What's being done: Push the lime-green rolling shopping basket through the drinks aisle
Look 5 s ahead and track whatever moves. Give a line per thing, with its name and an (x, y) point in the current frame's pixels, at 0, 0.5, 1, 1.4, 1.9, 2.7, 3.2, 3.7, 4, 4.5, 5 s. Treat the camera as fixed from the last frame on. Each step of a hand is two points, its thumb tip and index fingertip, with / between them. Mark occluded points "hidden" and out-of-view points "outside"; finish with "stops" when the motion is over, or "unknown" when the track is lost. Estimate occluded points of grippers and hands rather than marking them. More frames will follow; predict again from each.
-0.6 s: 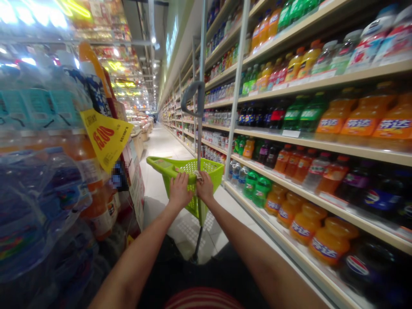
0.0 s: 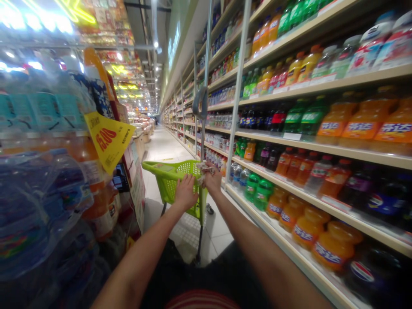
lime-green shopping cart: (180, 181) (179, 184) (177, 184) (179, 185) (185, 186) (186, 186) (192, 186) (197, 184) (195, 183) (191, 182) (189, 183)
crumpled white wipe: (205, 170) (188, 177) (190, 175) (197, 176) (207, 173) (191, 176) (197, 174) (187, 175) (174, 167) (183, 173) (195, 173)
left hand: (195, 191)/(193, 176) (185, 189)/(182, 173) (184, 189)/(182, 172) (178, 188)/(175, 170) (185, 190)/(185, 172) (183, 190)/(183, 172) (196, 186)/(196, 173) (194, 179)/(185, 169) (177, 172)/(168, 163) (181, 178)/(182, 169) (191, 178)/(192, 168)
right hand: (206, 170)/(204, 164) (191, 175)/(187, 172) (193, 176)/(188, 171) (197, 175)/(192, 170) (208, 173)/(204, 168) (194, 178)/(188, 172) (202, 176)/(199, 164) (195, 172)/(190, 166) (193, 177)/(190, 167) (206, 180)/(206, 172) (202, 187)/(201, 174)

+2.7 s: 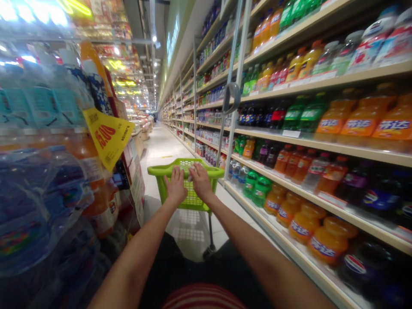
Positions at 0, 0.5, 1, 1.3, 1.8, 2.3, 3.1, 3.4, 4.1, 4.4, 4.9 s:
lime-green shopping cart: (187, 183) (192, 183) (197, 181) (195, 180) (191, 180) (189, 181) (187, 184) stops
crumpled white wipe: (191, 173) (198, 171) (188, 172) (174, 164) (183, 170) (195, 171) (203, 171) (220, 174) (222, 173) (197, 174) (188, 173)
left hand: (184, 188)/(183, 169) (196, 183)/(196, 170) (194, 176)/(186, 167) (177, 170)/(168, 161) (182, 175)/(182, 166) (191, 176)/(193, 166) (202, 175)/(204, 166) (218, 178)/(220, 170) (220, 180)/(224, 172) (191, 179)/(196, 171) (182, 180)/(185, 168)
right hand: (194, 176)/(188, 169) (202, 174)/(200, 161) (196, 169)/(191, 164) (193, 174)/(190, 165) (206, 177)/(206, 169) (202, 184)/(201, 171) (219, 182)/(223, 165) (224, 182)/(228, 165) (227, 182)/(229, 166) (224, 183)/(224, 167) (209, 183)/(205, 169)

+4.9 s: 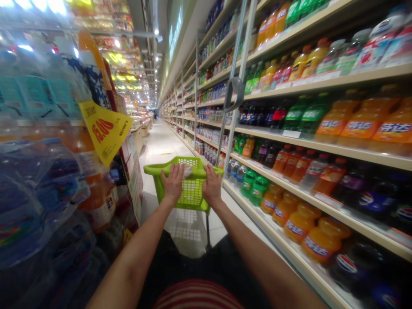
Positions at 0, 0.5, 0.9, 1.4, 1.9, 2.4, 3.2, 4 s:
crumpled white wipe: (185, 171) (184, 167) (177, 166) (175, 166) (163, 166) (163, 165) (160, 165) (200, 170)
left hand: (179, 177)/(183, 166) (185, 174)/(185, 164) (174, 173)/(176, 163) (172, 173)/(175, 164) (160, 173)/(162, 163) (161, 172)/(163, 162) (158, 172)/(161, 162) (197, 174)/(202, 167)
right hand: (206, 181)/(203, 166) (203, 181)/(200, 165) (204, 178)/(202, 163) (203, 181)/(200, 166) (205, 183)/(200, 167) (200, 183)/(195, 167) (193, 182)/(188, 170) (206, 180)/(205, 164)

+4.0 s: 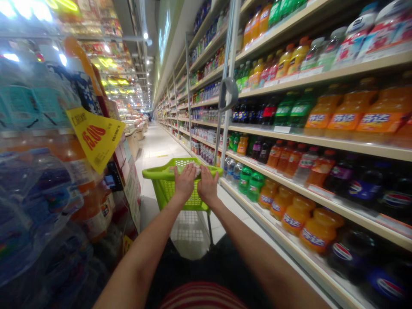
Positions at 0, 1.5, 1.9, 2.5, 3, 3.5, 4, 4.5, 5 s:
crumpled white wipe: (195, 171) (190, 170) (191, 173) (181, 170) (174, 170) (172, 169) (165, 168) (168, 169) (173, 169)
left hand: (192, 176)/(197, 168) (184, 176)/(188, 167) (184, 179)/(189, 171) (175, 177)/(180, 168) (169, 178)/(172, 168) (166, 177)/(169, 167) (160, 176)/(163, 166) (165, 176)/(167, 166) (170, 176)/(173, 165)
right hand: (202, 181)/(200, 165) (211, 180)/(211, 165) (208, 182)/(206, 166) (194, 184)/(189, 169) (191, 184)/(185, 170) (187, 184)/(182, 171) (187, 185)/(181, 171) (190, 184)/(185, 171) (192, 184)/(187, 171)

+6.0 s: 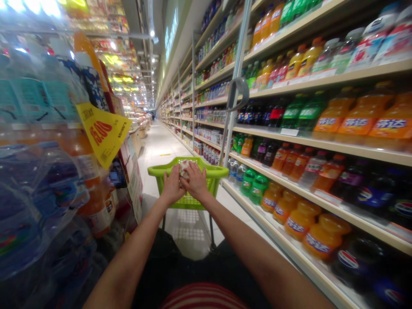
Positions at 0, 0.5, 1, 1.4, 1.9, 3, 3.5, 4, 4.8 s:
lime-green shopping cart: (189, 181) (188, 182) (187, 180) (186, 182) (185, 183) (183, 183) (183, 183) (180, 187) (192, 184)
crumpled white wipe: (184, 169) (195, 167) (199, 169) (207, 170) (221, 172) (212, 166) (203, 173) (205, 173) (208, 172)
left hand: (184, 184)/(180, 165) (174, 184)/(176, 169) (189, 185)/(190, 170) (193, 183)/(193, 169) (199, 186)/(199, 172) (202, 190)/(203, 175) unknown
right hand: (181, 177)/(183, 169) (200, 176)/(193, 169) (205, 181)/(196, 170) (213, 180)/(204, 171) (225, 180)/(218, 170) (219, 176)/(211, 166) (211, 179)/(202, 170) unknown

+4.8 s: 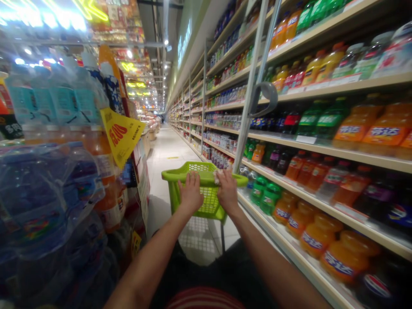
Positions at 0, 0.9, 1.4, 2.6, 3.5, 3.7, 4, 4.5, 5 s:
lime-green shopping cart: (201, 188) (206, 188) (204, 187) (206, 188) (206, 188) (207, 187) (210, 187) stops
crumpled white wipe: (218, 177) (223, 176) (216, 176) (212, 173) (206, 171) (211, 172) (216, 172) (208, 171) (202, 172)
left hand: (202, 193)/(199, 174) (189, 188)/(187, 173) (190, 189)/(185, 174) (186, 189)/(183, 173) (184, 189)/(183, 173) (188, 190)/(186, 174) (197, 192)/(194, 175) (199, 192)/(196, 176) (200, 193)/(198, 176)
right hand: (223, 184)/(216, 173) (229, 183)/(222, 172) (222, 183)/(215, 172) (215, 180)/(210, 172) (211, 181)/(204, 172) (214, 180)/(209, 171) (219, 177)/(215, 169) (211, 179)/(205, 171) (208, 180)/(201, 172)

